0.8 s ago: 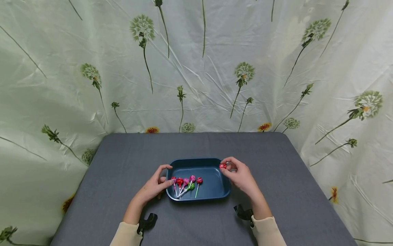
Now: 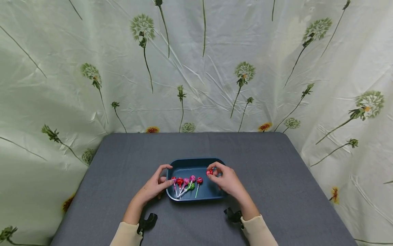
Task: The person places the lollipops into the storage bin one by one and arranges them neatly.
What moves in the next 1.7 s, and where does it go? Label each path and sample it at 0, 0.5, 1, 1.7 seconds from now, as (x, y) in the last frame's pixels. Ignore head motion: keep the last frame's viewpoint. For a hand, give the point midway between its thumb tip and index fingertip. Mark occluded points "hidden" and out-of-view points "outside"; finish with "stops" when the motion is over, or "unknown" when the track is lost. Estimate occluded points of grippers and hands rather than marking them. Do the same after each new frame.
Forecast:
red lollipop: (209, 173) (207, 175) (206, 178) (206, 182)

